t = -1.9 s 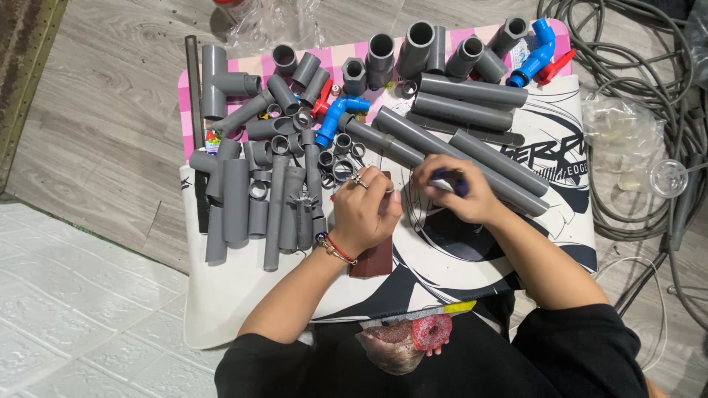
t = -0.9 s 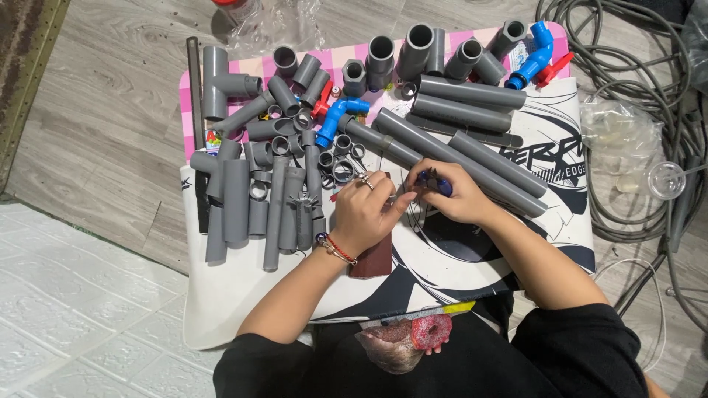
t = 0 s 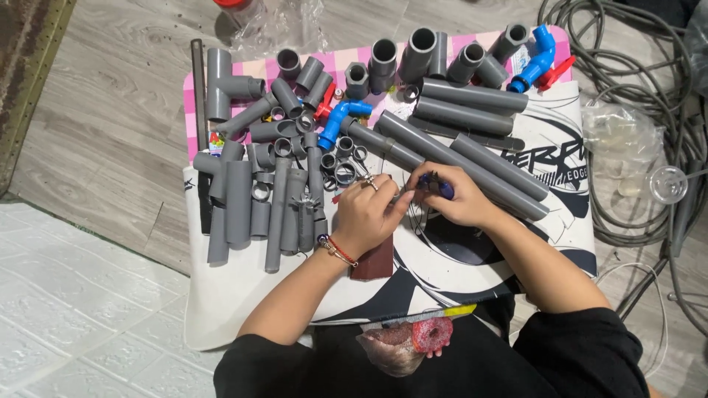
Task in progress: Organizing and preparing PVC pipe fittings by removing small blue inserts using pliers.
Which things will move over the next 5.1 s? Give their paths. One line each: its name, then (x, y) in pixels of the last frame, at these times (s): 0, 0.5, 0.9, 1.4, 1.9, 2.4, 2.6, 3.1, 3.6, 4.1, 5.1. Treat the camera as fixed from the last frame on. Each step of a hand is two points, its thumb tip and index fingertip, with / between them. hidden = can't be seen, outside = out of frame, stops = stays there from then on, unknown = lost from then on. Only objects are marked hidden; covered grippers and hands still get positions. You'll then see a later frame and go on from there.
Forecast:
blue-handled pliers: (436, 186) (435, 189) (434, 188) (435, 188) (434, 188) (429, 204) (429, 206) (428, 205) (429, 203) (427, 199) (432, 196)
left hand: (413, 194)/(394, 198) (410, 190)/(392, 196) (410, 189)/(393, 197) (408, 188)/(398, 187) (412, 193)/(391, 183) (411, 206)/(391, 189) (411, 207)/(392, 194) (412, 203)/(394, 196) (413, 203)/(393, 201) (412, 198)/(394, 199) (413, 195)/(394, 195)
right hand: (421, 195)/(413, 188) (420, 198)/(410, 195) (418, 197)/(412, 200) (418, 196)/(413, 198) (417, 199)/(418, 200) (416, 210)/(412, 207) (416, 210)/(412, 209) (415, 211)/(410, 209) (417, 209)/(411, 200) (417, 206)/(412, 191) (423, 199)/(426, 196)

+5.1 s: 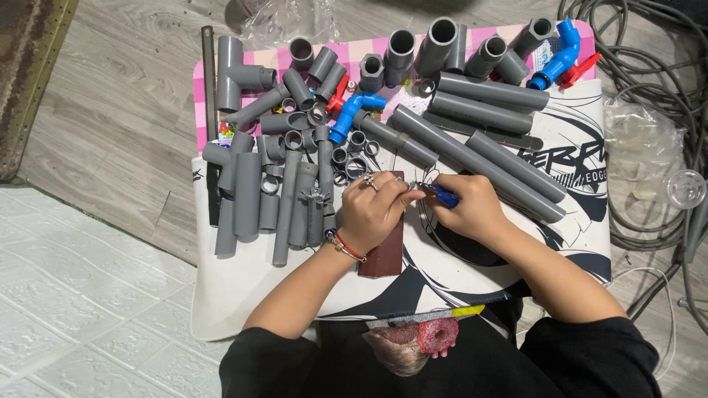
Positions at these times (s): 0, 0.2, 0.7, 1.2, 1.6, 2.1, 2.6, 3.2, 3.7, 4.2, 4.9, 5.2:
blue-handled pliers: (441, 193) (453, 185) (435, 206) (433, 206) (433, 207) (435, 206) (438, 201) (439, 205) (438, 203) (436, 203) (419, 200) (412, 198)
small gray PVC ring piece: (413, 187) (409, 189) (408, 202) (409, 205) (410, 203) (407, 194) (413, 186) (416, 191) (417, 192) (415, 193) (401, 193) (397, 192)
left hand: (424, 193)/(404, 193) (423, 192)/(404, 191) (423, 215)/(404, 203) (426, 215)/(400, 210) (426, 213)/(404, 209) (423, 202)/(404, 200) (417, 190)/(412, 190) (418, 197)/(416, 193) (419, 197)/(413, 192) (420, 197)/(411, 193) (413, 196)/(403, 192) (408, 194)/(396, 200)
right hand: (433, 197)/(435, 194) (435, 191)/(435, 192) (423, 213)/(418, 194) (425, 214)/(417, 197) (423, 213)/(417, 199) (421, 210)/(421, 207) (422, 206)/(420, 205) (424, 212)/(418, 210) (425, 211)/(417, 205) (425, 210)/(416, 203) (417, 210)/(411, 198) (414, 212)/(406, 196)

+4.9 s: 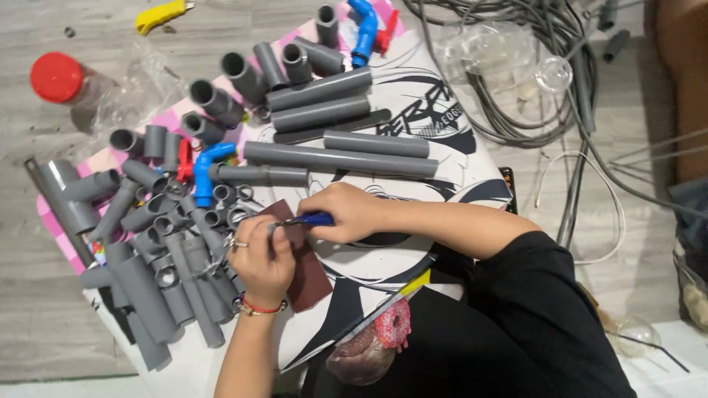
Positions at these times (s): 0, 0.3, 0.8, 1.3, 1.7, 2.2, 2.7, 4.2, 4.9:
blue-handled pliers: (310, 220) (305, 220) (304, 219) (296, 211) (293, 209) (289, 203) (305, 197) (306, 218) (312, 192)
small gray PVC ring piece: (274, 230) (271, 231) (272, 226) (258, 216) (257, 213) (256, 206) (265, 218) (279, 227) (267, 241)
left hand: (283, 230)/(280, 226) (278, 229)/(279, 235) (274, 221)/(276, 232) (261, 211)/(267, 220) (259, 207)/(264, 214) (264, 202)/(260, 211) (275, 213)/(270, 219) (289, 224)/(281, 243) (274, 242)/(279, 239)
right hand: (312, 231)/(302, 222) (312, 233)/(299, 221) (306, 229)/(295, 212) (295, 220)/(287, 208) (295, 217)/(294, 213) (296, 210)/(287, 198) (300, 206)/(307, 212) (307, 228)/(299, 220) (303, 211)/(296, 206)

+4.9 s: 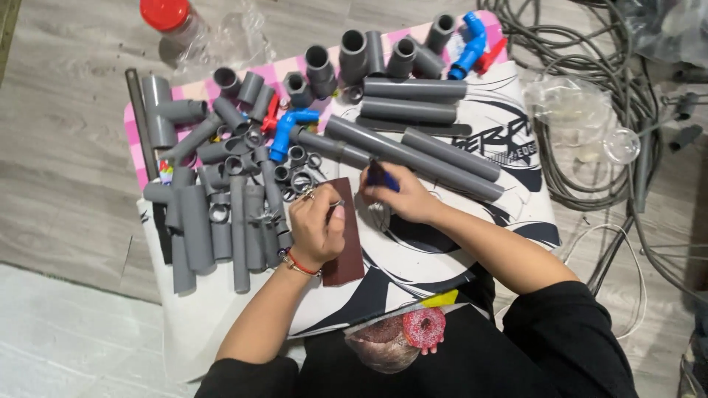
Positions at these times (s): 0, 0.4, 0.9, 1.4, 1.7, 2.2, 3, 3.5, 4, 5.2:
blue-handled pliers: (381, 177) (372, 214) (371, 212) (372, 210) (372, 208) (372, 199) (373, 204) stops
small gray PVC ring piece: (333, 207) (342, 208) (345, 207) (345, 204) (345, 200) (349, 191) (348, 194) stops
left hand: (342, 208)/(342, 208) (345, 210)/(349, 205) (351, 213)/(342, 204) (351, 209)/(345, 204) (348, 205)/(346, 202) (352, 194)/(350, 188) (352, 197)/(350, 193) stops
right hand: (367, 191)/(361, 185) (357, 226)/(359, 223) (358, 222)/(362, 225) (359, 220)/(363, 225) (359, 214)/(368, 224) (358, 201)/(374, 218) (360, 212)/(367, 216) stops

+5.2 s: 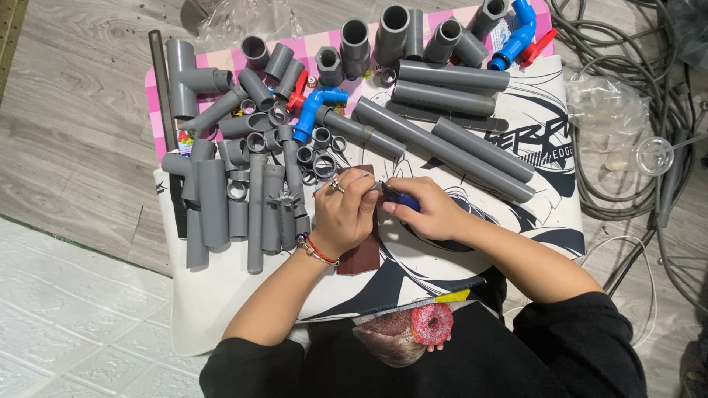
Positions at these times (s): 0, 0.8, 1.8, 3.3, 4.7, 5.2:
blue-handled pliers: (398, 198) (398, 196) (386, 184) (403, 200) (407, 201) (414, 177)
small gray PVC ring piece: (376, 187) (376, 185) (372, 167) (383, 196) (385, 195) (370, 190)
left hand: (379, 189)/(378, 185) (380, 187)/(379, 183) (375, 169)/(376, 171) (383, 194)/(384, 193) (385, 194)/(378, 194) (375, 183)/(371, 180)
right hand: (385, 204)/(393, 211) (385, 202)/(393, 210) (376, 190)/(386, 198) (385, 211)/(397, 219) (396, 210)/(405, 217) (397, 192)/(410, 209)

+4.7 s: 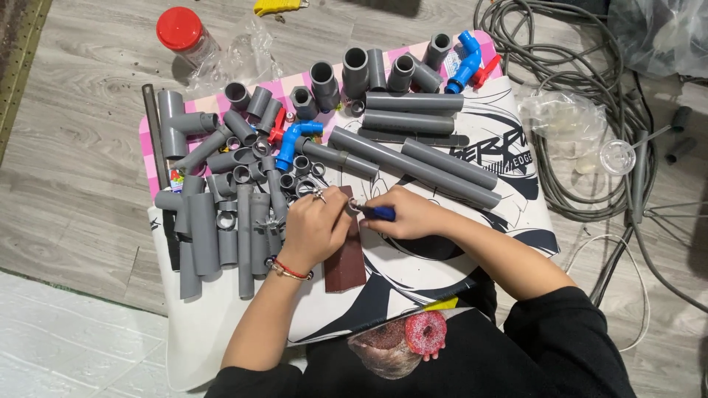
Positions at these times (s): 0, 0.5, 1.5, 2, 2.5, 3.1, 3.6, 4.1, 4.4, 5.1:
blue-handled pliers: (376, 211) (379, 189) stops
small gray PVC ring piece: (353, 206) (338, 202) (346, 203) (345, 199) (354, 204) (353, 209) (361, 207) (358, 208) (353, 208) (363, 213)
left hand: (352, 204)/(347, 206) (342, 195)/(339, 193) (345, 199)/(349, 192) (343, 199)/(342, 197) (347, 204)/(345, 205) (347, 209)/(348, 206) (354, 206)/(356, 202) (352, 205)/(356, 200) (353, 207)/(353, 200) (358, 208)/(363, 203)
right hand: (367, 221)/(376, 226) (366, 204)/(379, 218) stops

